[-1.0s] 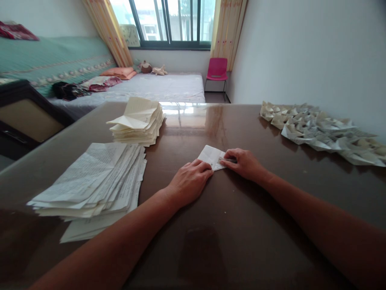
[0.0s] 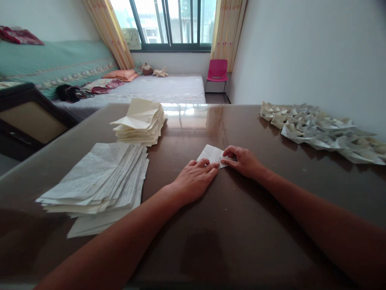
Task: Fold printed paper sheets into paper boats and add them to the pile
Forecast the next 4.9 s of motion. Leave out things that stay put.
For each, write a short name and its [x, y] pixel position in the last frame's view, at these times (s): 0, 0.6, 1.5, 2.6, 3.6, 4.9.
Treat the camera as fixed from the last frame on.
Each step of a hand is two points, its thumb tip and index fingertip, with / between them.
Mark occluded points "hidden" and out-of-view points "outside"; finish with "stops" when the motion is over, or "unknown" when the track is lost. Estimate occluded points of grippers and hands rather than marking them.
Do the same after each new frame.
folded white printed paper sheet: [211, 157] [213, 158] [214, 157] [207, 159] [213, 165] [211, 163]
left hand: [213, 178]/[218, 173] [213, 178]/[218, 173] [213, 178]/[218, 172] [201, 173]/[212, 163] [211, 181]/[215, 179] [208, 171]/[200, 176]
right hand: [222, 160]/[225, 158] [228, 162]/[227, 154] [235, 172]/[227, 167] [225, 164]/[214, 163] [220, 176]/[214, 168] [221, 172]/[222, 174]

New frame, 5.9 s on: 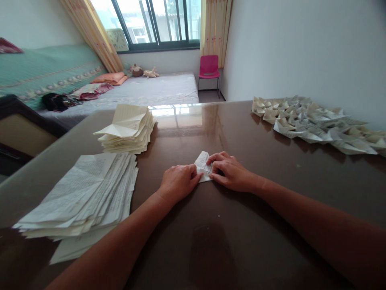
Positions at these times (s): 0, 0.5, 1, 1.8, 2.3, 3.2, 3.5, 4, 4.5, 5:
folded white printed paper sheet: [203, 167] [205, 166] [205, 166] [205, 166] [205, 165] [206, 167] [206, 167] [203, 180] [201, 189] [211, 184]
left hand: [201, 174]/[191, 181] [207, 179]/[209, 177] [207, 183]/[210, 177] [206, 184]/[209, 180] [208, 181]/[212, 174] [208, 177]/[210, 175] [207, 177]/[208, 174] [205, 177]/[210, 164] [200, 175]/[207, 167] [200, 180]/[206, 173]
right hand: [211, 176]/[216, 177] [211, 176]/[215, 177] [213, 174]/[211, 167] [214, 173]/[208, 170] [215, 172]/[207, 170] [213, 177]/[210, 169] [214, 182]/[210, 172] [213, 184]/[206, 179] [214, 181]/[212, 181] [218, 172]/[217, 172]

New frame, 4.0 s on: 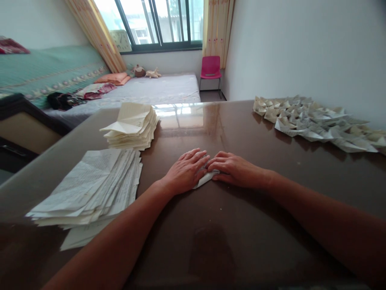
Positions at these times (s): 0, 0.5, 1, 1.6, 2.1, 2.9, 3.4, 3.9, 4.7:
folded white printed paper sheet: [206, 175] [203, 183] [213, 179] [215, 181] stops
left hand: [207, 172]/[212, 160] [203, 170]/[209, 162] [202, 175]/[208, 169] [205, 180]/[210, 170] [209, 180]/[212, 170] [208, 179]/[215, 168] [208, 177]/[213, 167] [209, 177]/[216, 167] [207, 183]/[208, 183]
right hand: [215, 179]/[208, 174] [216, 176]/[214, 176] [220, 167]/[219, 167] [218, 174]/[217, 171] [220, 172]/[215, 164] [218, 172]/[216, 172] [219, 176]/[212, 174] [220, 181]/[216, 182] [217, 181]/[216, 182]

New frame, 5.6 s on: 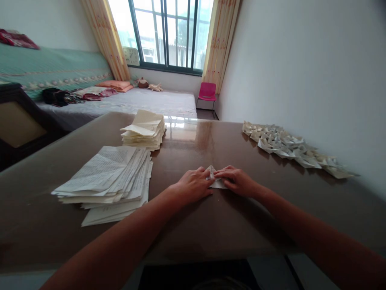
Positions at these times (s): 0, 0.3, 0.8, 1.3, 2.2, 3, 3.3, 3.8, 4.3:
left hand: [212, 193]/[215, 182] [212, 193]/[214, 182] [211, 193]/[214, 183] [210, 192]/[214, 183] [203, 190]/[205, 182] [200, 185]/[201, 186] [196, 189]/[203, 184] [201, 185]/[201, 185] [201, 184]/[201, 186]
right hand: [223, 181]/[214, 177] [218, 176]/[209, 168] [217, 177]/[210, 164] [222, 194]/[214, 173] [219, 191]/[214, 175] [222, 184]/[217, 181] [225, 184]/[217, 181] [227, 190]/[215, 173] [216, 188]/[215, 181]

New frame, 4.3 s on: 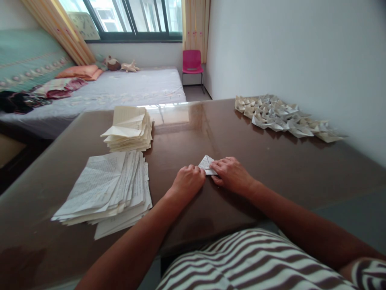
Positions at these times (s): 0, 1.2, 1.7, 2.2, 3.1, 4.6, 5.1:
left hand: [199, 176]/[199, 177] [200, 167]/[202, 168] [198, 164]/[199, 165] [212, 174]/[215, 164] [212, 186]/[200, 169] [207, 180]/[206, 174] [209, 179]/[206, 168]
right hand: [214, 176]/[213, 170] [219, 163]/[217, 165] [218, 162]/[220, 163] [218, 162]/[220, 162] [218, 162]/[220, 162] [217, 181]/[215, 166] [224, 165]/[223, 164]

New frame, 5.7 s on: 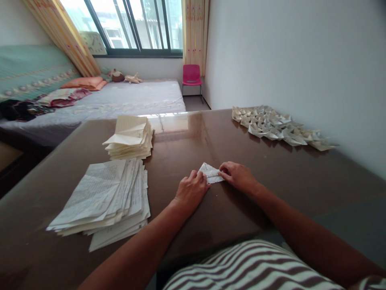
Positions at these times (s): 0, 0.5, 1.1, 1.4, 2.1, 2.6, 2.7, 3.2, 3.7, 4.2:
folded white printed paper sheet: [209, 173] [210, 174] [211, 174] [221, 160] [203, 177] [204, 177] [204, 178] [209, 178] [213, 178] [204, 171]
left hand: [208, 186]/[205, 178] [208, 185]/[205, 178] [208, 184]/[206, 177] [213, 181]/[214, 176] [195, 175]/[197, 176] [196, 179]/[193, 183] [194, 182]/[194, 183] [197, 182]/[195, 185] [213, 191]/[213, 182] [204, 181]/[205, 181]
right hand: [219, 173]/[221, 173] [221, 176]/[223, 172] [221, 173]/[222, 173] [227, 168]/[224, 166] [210, 179]/[202, 178] [210, 178]/[201, 176] [210, 179]/[198, 174] [220, 167]/[213, 164] [225, 180]/[226, 178] [220, 163]/[219, 165]

